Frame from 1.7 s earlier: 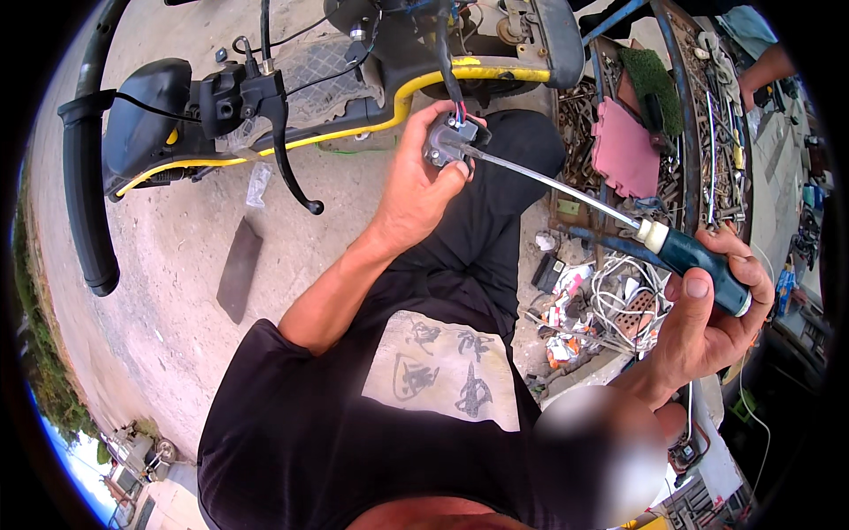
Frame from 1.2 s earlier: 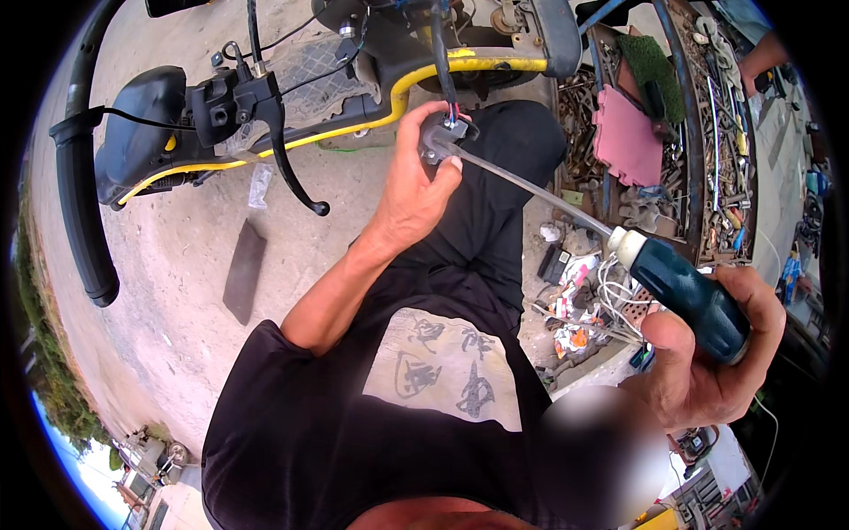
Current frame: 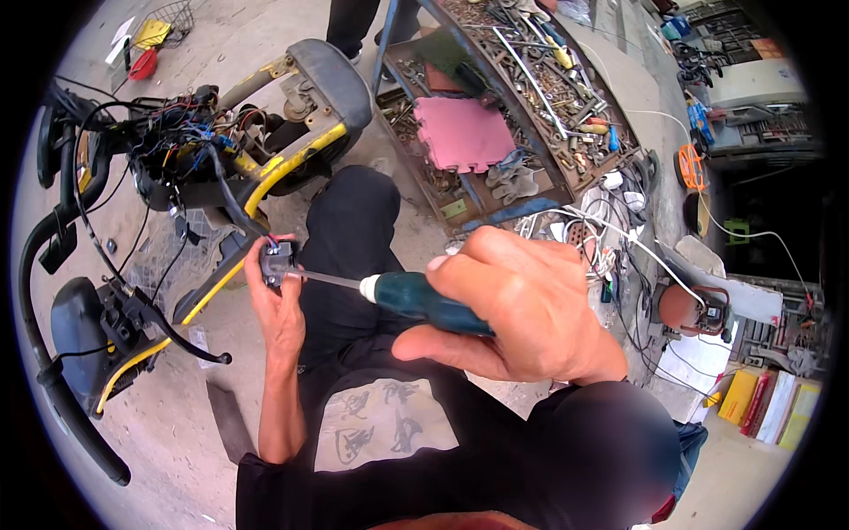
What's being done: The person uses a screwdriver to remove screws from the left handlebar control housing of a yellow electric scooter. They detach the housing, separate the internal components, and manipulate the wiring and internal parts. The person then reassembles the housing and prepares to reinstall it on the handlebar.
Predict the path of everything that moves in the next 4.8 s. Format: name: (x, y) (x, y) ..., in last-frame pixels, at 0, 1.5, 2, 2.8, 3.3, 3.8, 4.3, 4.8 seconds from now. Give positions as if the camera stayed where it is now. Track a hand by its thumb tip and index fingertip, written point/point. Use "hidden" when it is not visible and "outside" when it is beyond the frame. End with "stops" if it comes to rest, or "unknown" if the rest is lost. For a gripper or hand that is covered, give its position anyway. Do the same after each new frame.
long screwdriver with dark green handle: (378, 289) (378, 296) (378, 286) (389, 289) (375, 272) (391, 265) (588, 114) (574, 132)
black wired handlebar switch housing: (279, 261) (272, 261) (267, 257) (263, 254) (266, 251) (272, 249) (284, 227) (276, 251)
translucent plastic switch cover plate: (276, 262) (269, 260) (263, 257) (259, 255) (262, 252) (268, 249) (281, 227) (272, 252)
left hand: (291, 267)/(270, 237) (285, 269)/(268, 239) (278, 267)/(259, 235) (277, 263)/(259, 232) (276, 261)/(258, 230) (285, 257)/(267, 226) (295, 237)/(279, 205) (289, 258)/(273, 225)
right hand: (422, 329)/(440, 280) (398, 329)/(426, 287) (401, 328)/(417, 267) (408, 325)/(434, 273) (411, 310)/(439, 251) (444, 295)/(452, 279) (599, 141)/(608, 141) (592, 123)/(592, 119)

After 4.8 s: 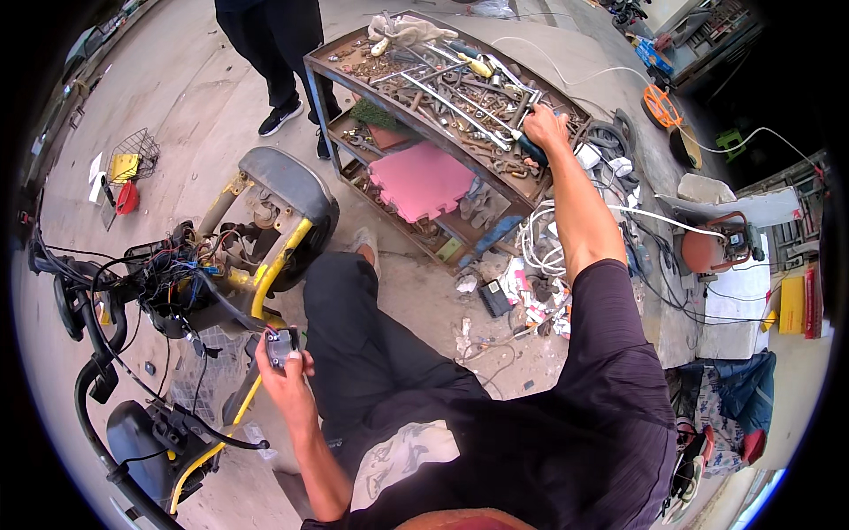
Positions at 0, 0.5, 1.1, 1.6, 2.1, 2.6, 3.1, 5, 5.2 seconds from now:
small screwdriver with orange-red handle: hidden hidden (356, 292) (293, 335) (276, 354) (281, 342) (288, 337) (285, 326) (288, 323)
black wired handlebar switch housing: (281, 347) (277, 337) (287, 330) (284, 334) (285, 339) (290, 333) stops
translucent plastic switch cover plate: (279, 348) (275, 341) (285, 334) (283, 337) (284, 340) (289, 335) stops
right hand: (537, 115)/(537, 110) (560, 93)/(568, 89) (379, 283)/(383, 246) (307, 326)/(300, 312) (299, 344)/(281, 332) (296, 339)/(281, 318) (307, 334)/(287, 314) (300, 315)/(283, 301) (304, 317)/(291, 303)

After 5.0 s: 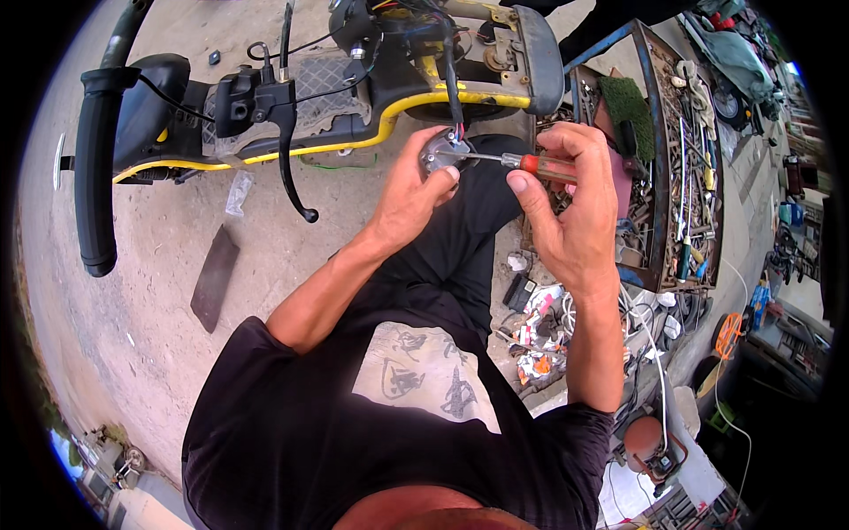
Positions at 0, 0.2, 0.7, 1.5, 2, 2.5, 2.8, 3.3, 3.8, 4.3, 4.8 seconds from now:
small screwdriver with orange-red handle: (517, 162) (519, 162) (521, 174) (498, 180) (471, 188) (468, 190) (468, 187) (472, 182) (469, 177) (485, 170) (480, 180)
right hand: (531, 169)/(547, 147) (528, 173)/(544, 155) (539, 181)/(558, 163) (519, 193)/(533, 174) (492, 215)/(500, 203) (481, 224)/(490, 204) (497, 222)/(503, 202) (484, 208)/(494, 187) (487, 196)/(493, 175) (498, 191)/(513, 168) (495, 200)/(503, 165)

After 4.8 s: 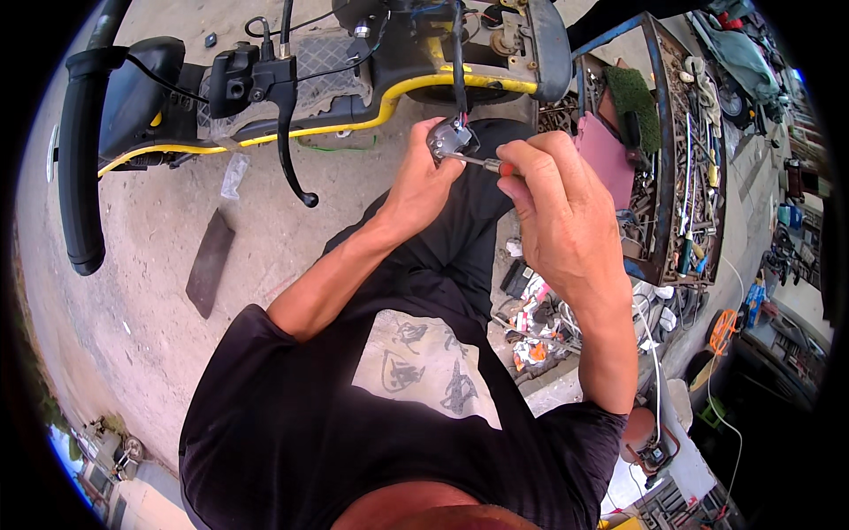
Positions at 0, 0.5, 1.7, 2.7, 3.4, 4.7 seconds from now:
small screwdriver with orange-red handle: (499, 167) (489, 174) (526, 167) hidden (700, 248) (700, 248)
black wired handlebar switch housing: (452, 139) (453, 138) (453, 134) (435, 135) (447, 140) (449, 142)
translucent plastic switch cover plate: (448, 139) (449, 138) (448, 134) (431, 133) (440, 139) (443, 141)
left hand: (457, 157)/(445, 127) (458, 156)/(447, 125) (459, 156)/(450, 118) (422, 145)/(435, 109) (436, 151)/(440, 112) (436, 162)/(449, 113)
right hand: (505, 187)/(515, 151) (492, 193)/(502, 155) (543, 187)/(545, 171) (695, 215)/(699, 208) (500, 158)/(511, 134) (468, 162)/(476, 136)

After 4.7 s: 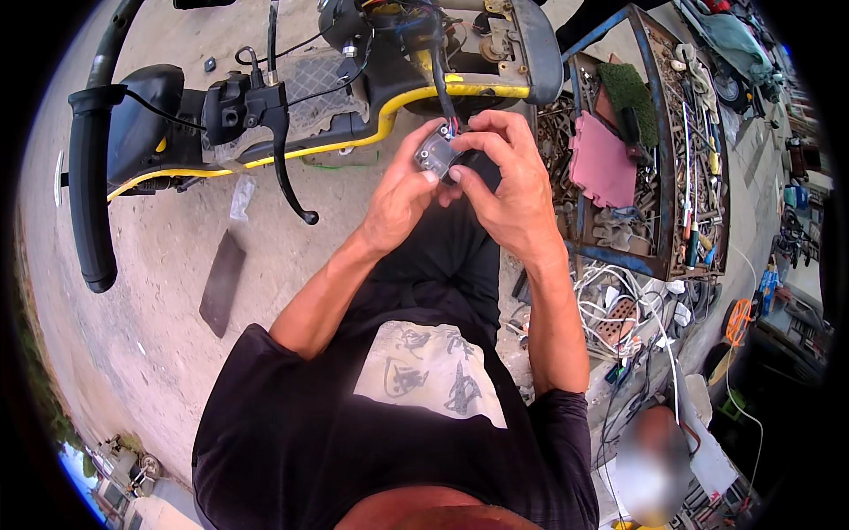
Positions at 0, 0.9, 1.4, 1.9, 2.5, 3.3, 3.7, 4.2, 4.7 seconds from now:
black wired handlebar switch housing: (442, 154) (474, 151) (478, 151) (477, 146) (468, 146) (466, 144) (454, 149) (447, 158) (446, 164)
translucent plastic switch cover plate: (435, 154) (467, 151) (473, 151) (472, 148) (465, 147) (463, 145) (449, 149) (442, 157) (441, 161)
left hand: (430, 174)/(440, 125) (409, 133)/(441, 123) (452, 130)/(473, 126) (437, 139)/(457, 135) (306, 160)/(309, 163) (285, 133)/(285, 120) (381, 196)/(380, 182) (443, 176)/(426, 148) (436, 177)/(423, 155)
right hand: (461, 172)/(466, 146) (471, 180)/(477, 155) (481, 180)/(475, 157) (482, 175)/(482, 152) (464, 171)/(473, 155) (458, 170)/(474, 153) (442, 173)/(480, 140) (435, 180)/(467, 147) (434, 188)/(466, 153)

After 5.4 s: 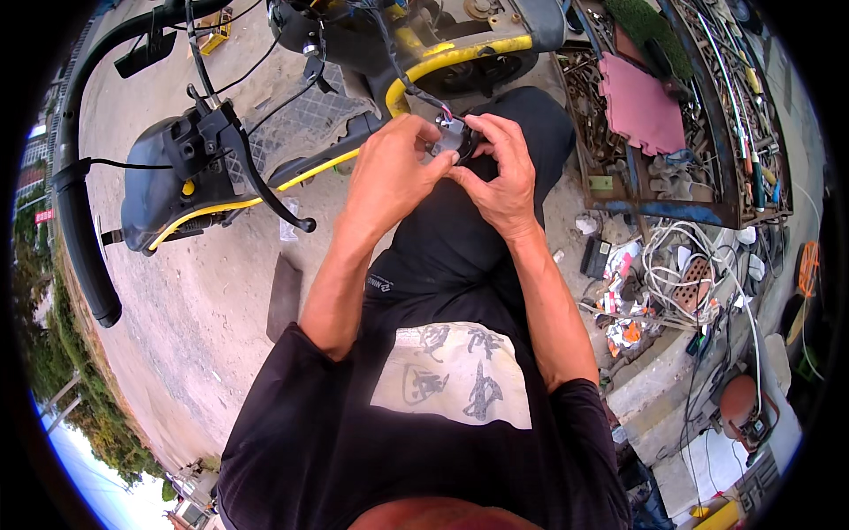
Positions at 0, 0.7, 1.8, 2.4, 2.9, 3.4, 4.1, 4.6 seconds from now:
translucent plastic switch cover plate: (450, 136) (449, 147) (445, 154) (444, 149) (438, 141) (437, 132) (435, 119) (444, 127)
left hand: (446, 155)/(432, 136) (435, 172)/(435, 148) (429, 171)/(424, 155) (427, 169)/(419, 156) (415, 156)/(414, 144) (404, 140)/(402, 135) (420, 119)/(426, 100) (432, 127)/(436, 114)
right hand: (448, 168)/(471, 118) (448, 178)/(469, 119) (445, 188)/(456, 128) (445, 183)/(457, 126) (446, 178)/(460, 123) (447, 174)/(463, 121) (466, 164)/(474, 115) (486, 149)/(485, 112)

